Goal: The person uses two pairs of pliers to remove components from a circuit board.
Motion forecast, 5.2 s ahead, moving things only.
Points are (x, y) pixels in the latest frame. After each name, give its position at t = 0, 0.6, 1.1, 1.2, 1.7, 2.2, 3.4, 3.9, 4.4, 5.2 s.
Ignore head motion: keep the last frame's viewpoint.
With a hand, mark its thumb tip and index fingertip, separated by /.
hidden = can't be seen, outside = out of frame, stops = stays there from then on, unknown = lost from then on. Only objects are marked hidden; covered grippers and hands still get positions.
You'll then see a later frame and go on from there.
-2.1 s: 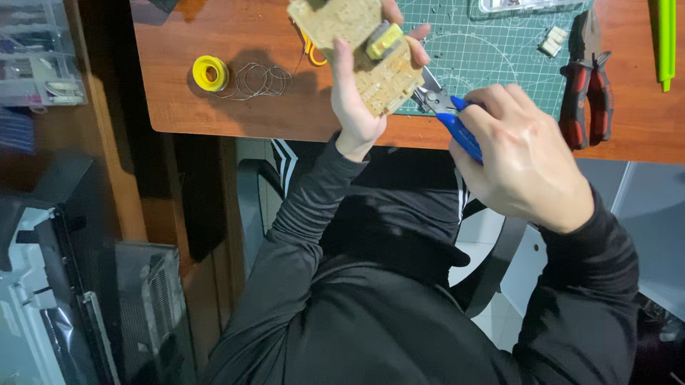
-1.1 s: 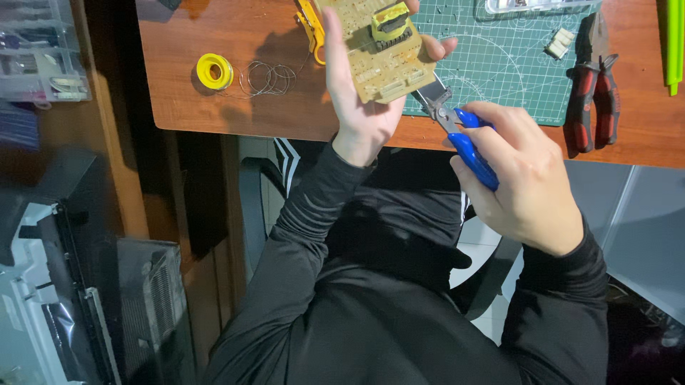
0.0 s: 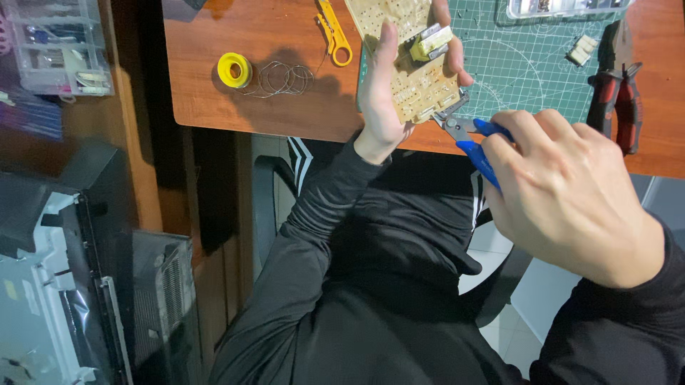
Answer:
tan circuit board: (407, 45) (371, 40) (385, 33) (389, 31) (402, 40) (403, 47) (425, 65) (441, 73) (449, 81) (421, 79)
blue-handled flush cutters: (475, 139) (460, 137) (473, 133) (475, 132) (490, 143) (526, 83) stops
left hand: (386, 31)/(451, 21) (348, 33)/(417, 19) (343, 13)/(419, 29) (347, 10)/(424, 31) (348, 19)/(446, 17) (350, 15)/outside (410, 72)/(420, 15) (439, 125)/(431, 29) (447, 139)/(445, 56) (432, 140)/(403, 33)
right hand: (479, 161)/(497, 149) (452, 157)/(462, 143) (474, 154)/(478, 139) (475, 153)/(479, 139) (483, 155)/(488, 142) (504, 94)/(531, 87) (456, 89)/(459, 74) (454, 97)/(460, 69) (452, 96)/(464, 65) (449, 98)/(458, 72)

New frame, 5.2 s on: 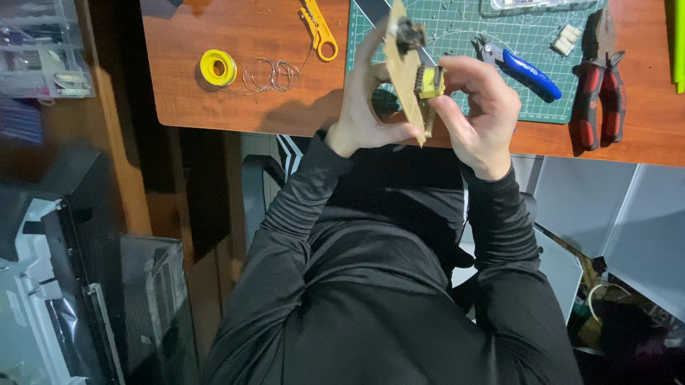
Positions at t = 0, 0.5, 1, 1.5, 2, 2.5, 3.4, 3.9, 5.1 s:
tan circuit board: (407, 73) (400, 82) (405, 89) (390, 83) (386, 90) (403, 64) (390, 80) (411, 97) (417, 115)
left hand: (420, 134)/(387, 26) (396, 122)/(364, 16) (401, 93)/(388, 9) (390, 52)/(389, 11) (406, 65)/(398, 26) (383, 87)/outside (359, 87)/outside (402, 128)/(413, 33) (404, 144)/(421, 46)
right hand: (436, 91)/(444, 64) (426, 103)/(440, 81) (434, 108)/(442, 89) (418, 107)/(423, 93) (419, 101)/(422, 87) (420, 99)/(431, 86) (419, 105)/(428, 95) (434, 82)/(452, 59) (433, 83)/(445, 82)

